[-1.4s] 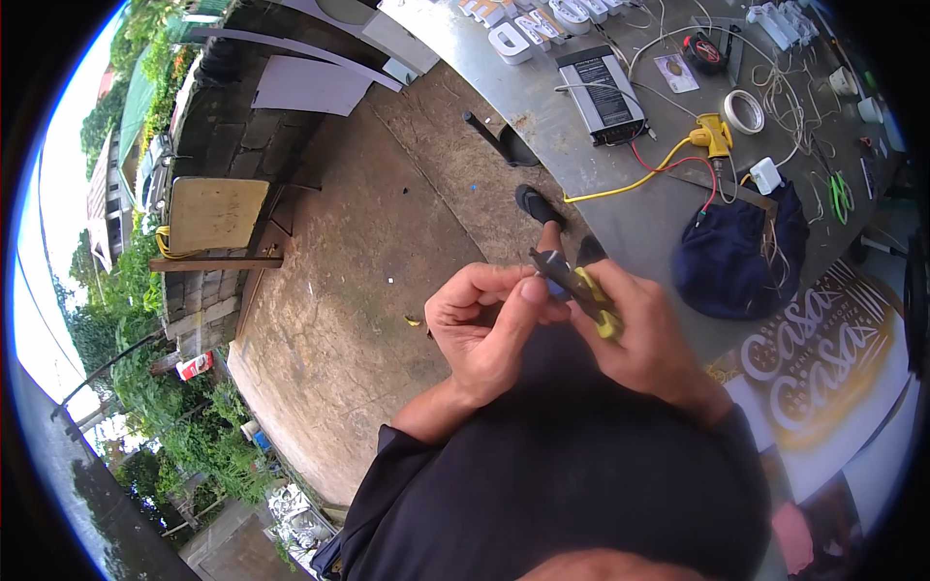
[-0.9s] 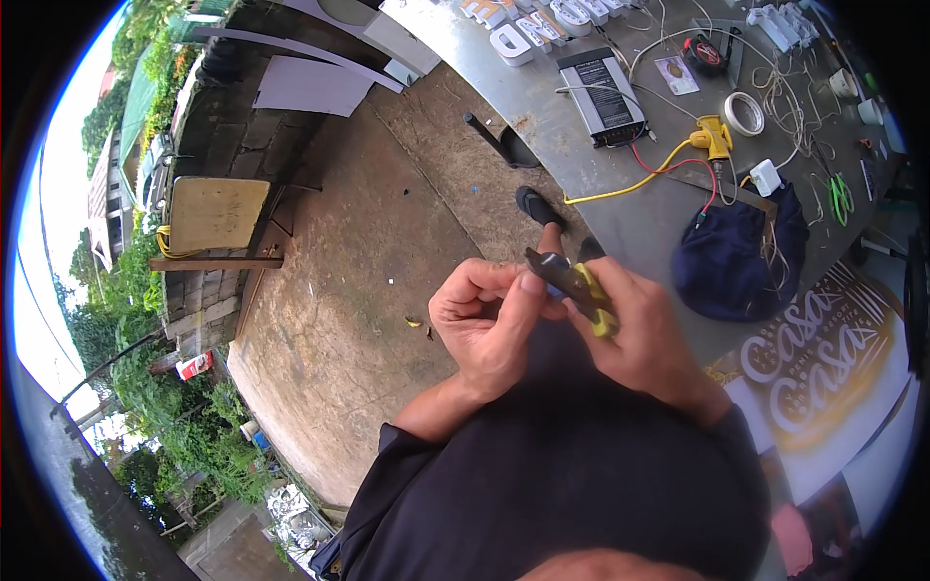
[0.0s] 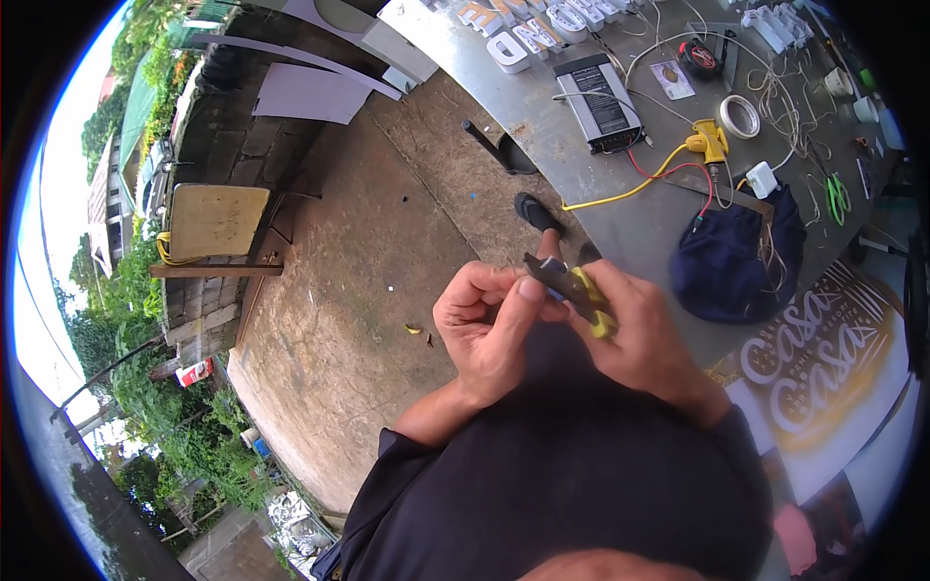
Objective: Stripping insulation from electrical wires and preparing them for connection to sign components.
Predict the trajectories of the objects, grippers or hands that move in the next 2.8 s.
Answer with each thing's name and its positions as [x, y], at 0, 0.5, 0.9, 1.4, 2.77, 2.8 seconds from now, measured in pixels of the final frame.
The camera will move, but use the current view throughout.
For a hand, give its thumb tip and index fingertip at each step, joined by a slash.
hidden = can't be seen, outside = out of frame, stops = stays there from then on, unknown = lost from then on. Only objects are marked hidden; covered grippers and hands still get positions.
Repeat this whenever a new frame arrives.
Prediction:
yellow-handled wire stripper: [570, 289] [564, 304] [563, 315] [552, 362] [646, 250] [651, 250]
short thin white wire: [526, 275] [519, 291] [515, 308] [500, 361] [433, 227] [438, 228]
left hand: [523, 276]/[523, 289] [507, 295]/[519, 294] [507, 315]/[517, 318] [512, 373]/[483, 389] [432, 238]/[444, 254] [432, 238]/[452, 251]
right hand: [574, 312]/[581, 280] [583, 322]/[586, 291] [583, 332]/[587, 303] [565, 371]/[563, 346] [639, 273]/[659, 246] [645, 272]/[667, 245]

